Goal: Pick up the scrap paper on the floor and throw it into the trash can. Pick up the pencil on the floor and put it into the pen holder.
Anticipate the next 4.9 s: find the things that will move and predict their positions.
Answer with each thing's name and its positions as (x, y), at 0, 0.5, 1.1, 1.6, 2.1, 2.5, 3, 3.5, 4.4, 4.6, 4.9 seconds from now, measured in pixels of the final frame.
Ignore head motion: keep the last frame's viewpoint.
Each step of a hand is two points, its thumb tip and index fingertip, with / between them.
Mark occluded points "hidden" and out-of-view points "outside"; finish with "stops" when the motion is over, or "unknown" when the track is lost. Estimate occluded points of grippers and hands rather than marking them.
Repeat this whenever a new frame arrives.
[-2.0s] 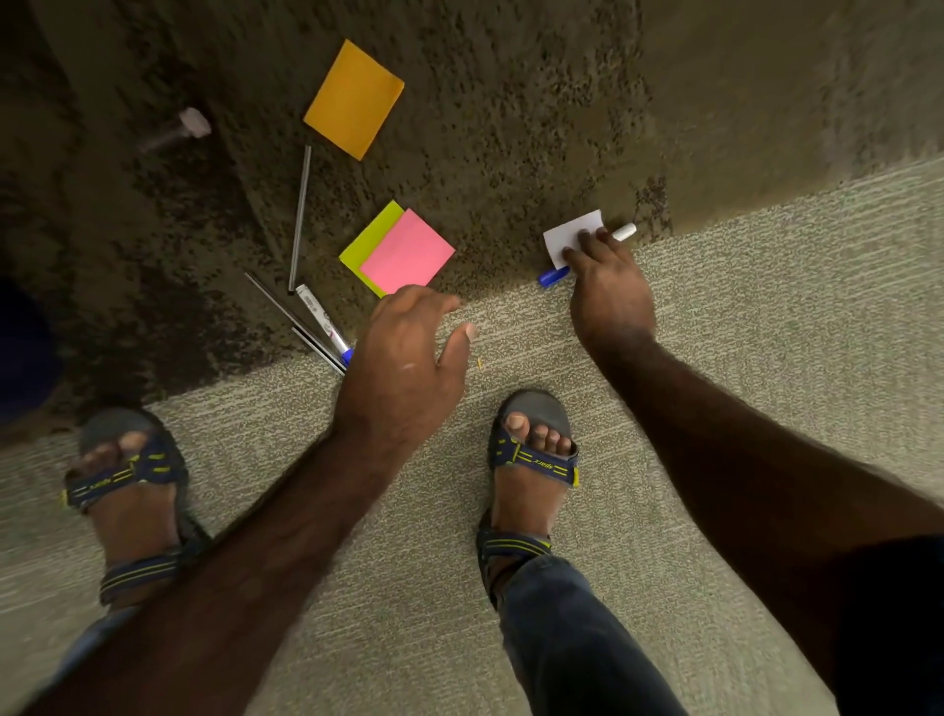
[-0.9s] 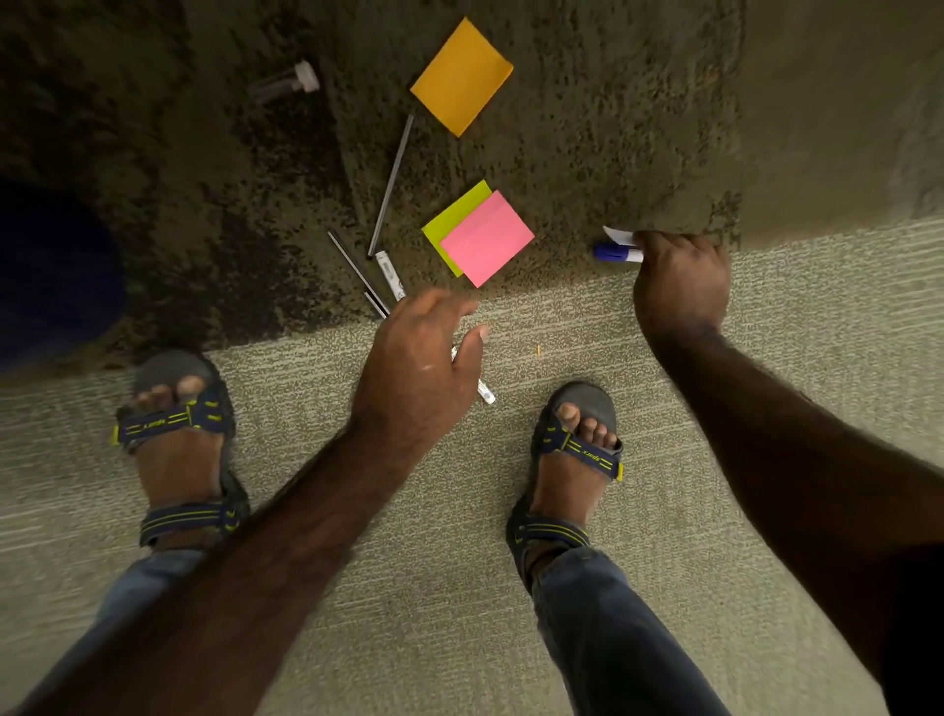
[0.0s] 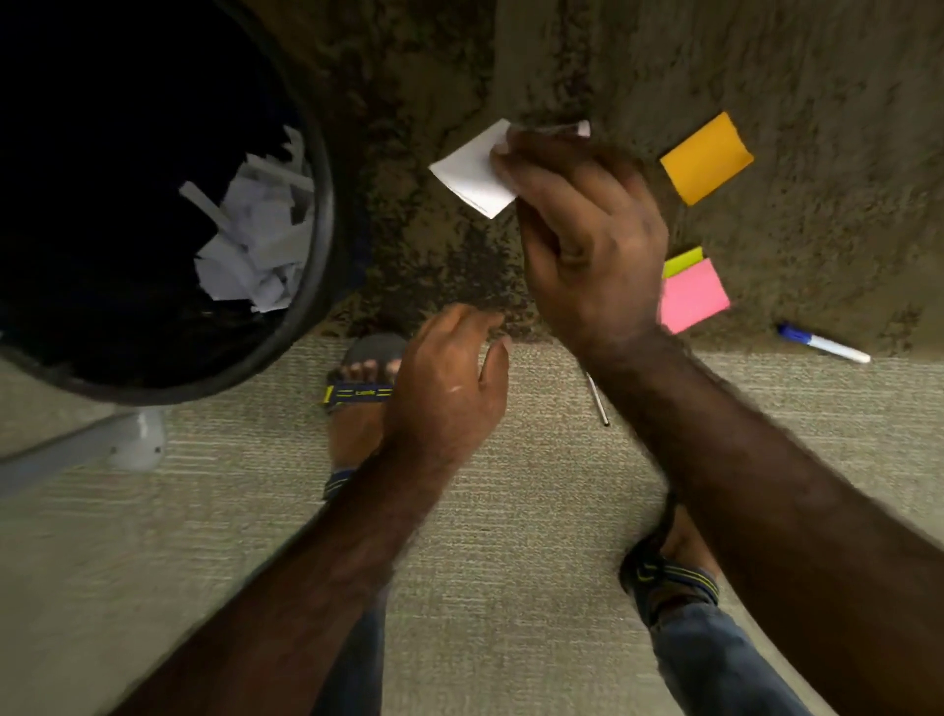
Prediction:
striped pencil: (594, 396) (594, 396) (590, 381) (587, 369) (570, 360) (520, 351) (513, 316) (519, 284) (512, 273) (531, 264) (592, 292)
striped pencil: (570, 309) (570, 309) (570, 309) (570, 309) (570, 309) (570, 309) (563, 295) (519, 282) (516, 277) (533, 270) (584, 300)
striped pencil: (617, 237) (617, 237) (617, 237) (617, 237) (617, 237) (617, 237) (617, 237) (617, 237) (610, 226) (586, 260) (604, 296)
right hand: (538, 190)/(513, 153) (244, 232)/(210, 193) (564, 342)/(559, 332) (593, 399)/(600, 385) (587, 399)/(590, 392) (583, 354)/(576, 340) (582, 328)/(581, 309) (540, 301)/(545, 296) (616, 242)/(626, 224) (597, 274)/(593, 252) (624, 302)/(622, 272)

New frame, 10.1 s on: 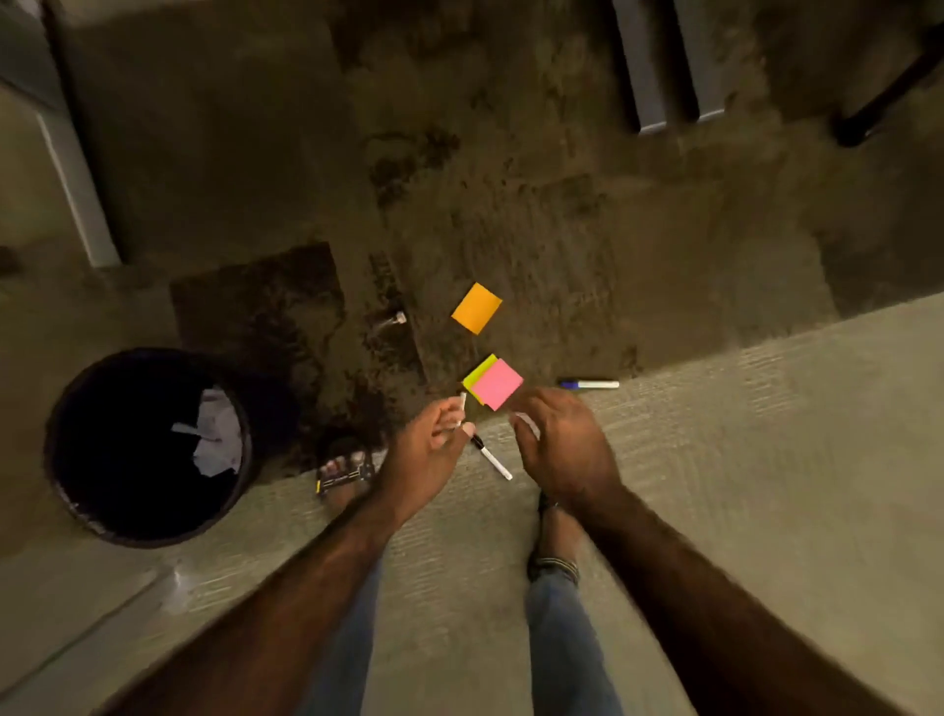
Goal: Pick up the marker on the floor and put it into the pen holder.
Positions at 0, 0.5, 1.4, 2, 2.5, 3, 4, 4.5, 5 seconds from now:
blue-capped white marker: (462, 406) (462, 406) (437, 424) (421, 462) (442, 463) (444, 450) (479, 449) (485, 434) (486, 463)
black-capped white marker: (491, 458) (491, 458) (482, 449) (477, 443) (467, 447) (452, 444) (486, 447) (494, 431) (492, 448)
blue-capped white marker: (588, 384) (588, 384) (588, 384) (588, 384) (588, 384) (588, 384) (572, 404) (508, 428) (505, 442)
left hand: (467, 431)/(465, 407) (444, 447)/(441, 440) (438, 433)/(451, 452) (424, 444)/(434, 448) (452, 450)/(459, 452) (458, 438)/(462, 436) (494, 440)/(496, 438) (501, 430)/(517, 421) (514, 440)/(537, 449)
right hand: (517, 423)/(514, 408) (482, 455)/(481, 451) (453, 421)/(457, 413) (465, 458)/(472, 449) (462, 454)/(468, 450) (481, 431)/(479, 422) (573, 410)/(577, 406) (505, 424)/(505, 416) (508, 440)/(495, 419)

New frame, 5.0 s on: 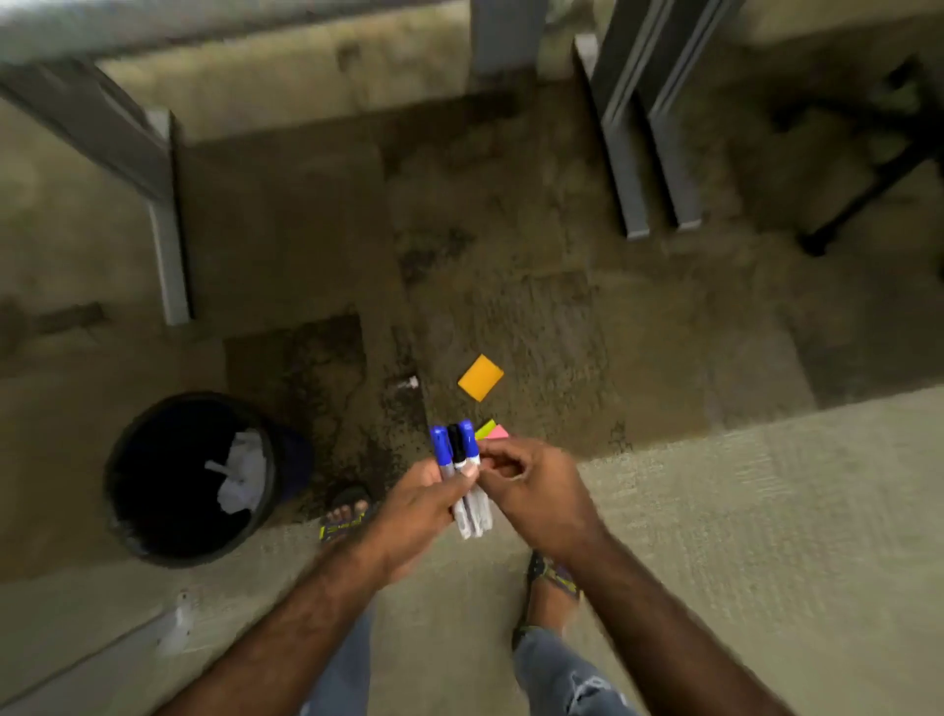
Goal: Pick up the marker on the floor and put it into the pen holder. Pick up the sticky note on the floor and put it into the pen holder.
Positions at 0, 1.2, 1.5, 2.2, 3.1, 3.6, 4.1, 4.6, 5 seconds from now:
blue-capped white marker: (451, 480) hidden hidden outside hidden hidden hidden hidden hidden
black-capped white marker: (466, 480) hidden hidden outside hidden hidden hidden hidden hidden

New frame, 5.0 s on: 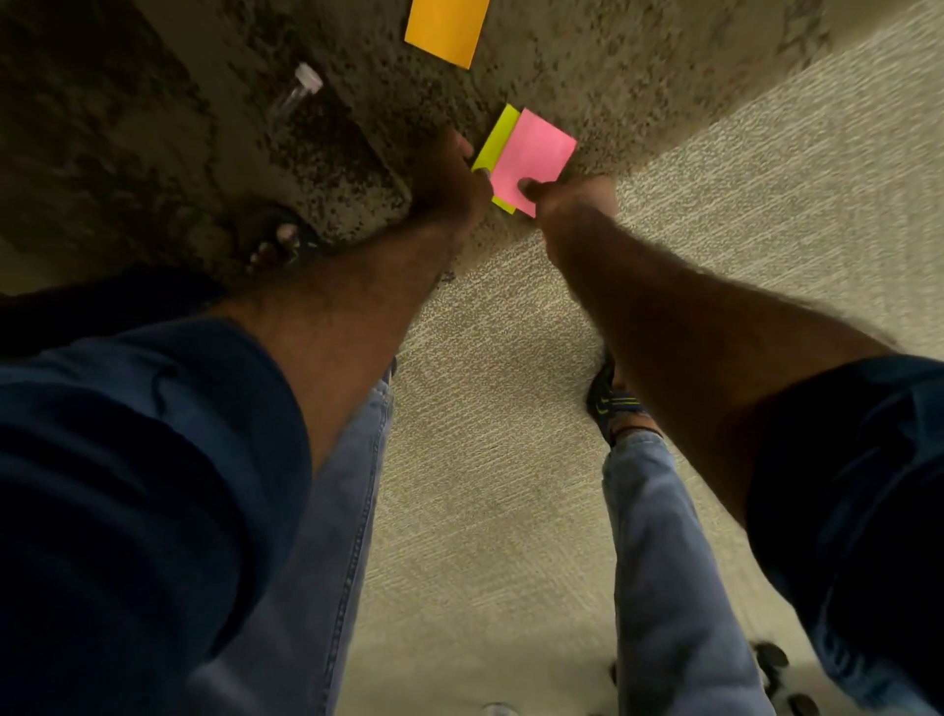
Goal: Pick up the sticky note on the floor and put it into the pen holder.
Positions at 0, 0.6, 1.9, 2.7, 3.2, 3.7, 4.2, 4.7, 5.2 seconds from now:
pink sticky note pad: (531, 162) (523, 138) (422, 140) (368, 99) (357, 118) (360, 126) (352, 135) (301, 141) hidden
yellow-green sticky note pad: (497, 143) (497, 143) (471, 168) (408, 114) (396, 135) (396, 146) (370, 155) (328, 93) hidden
orange sticky note pad: (445, 25) (445, 25) (445, 25) (445, 25) (462, 16) (466, 25) (434, 146) (398, 181) hidden
left hand: (476, 173)/(463, 157) (486, 113)/(468, 130) (413, 138)/(419, 153) (402, 137)/(407, 118) (389, 153)/(394, 135) (385, 159)/(392, 144) (373, 161)/(383, 146) (350, 175)/(357, 154) unknown
right hand: (511, 177)/(553, 190) (519, 178)/(543, 172) (502, 137)/(499, 129) (411, 29)/(430, 22) (771, 63)/outside (486, 22)/(494, 10) (440, 97)/(431, 101) (391, 143)/(401, 108) unknown

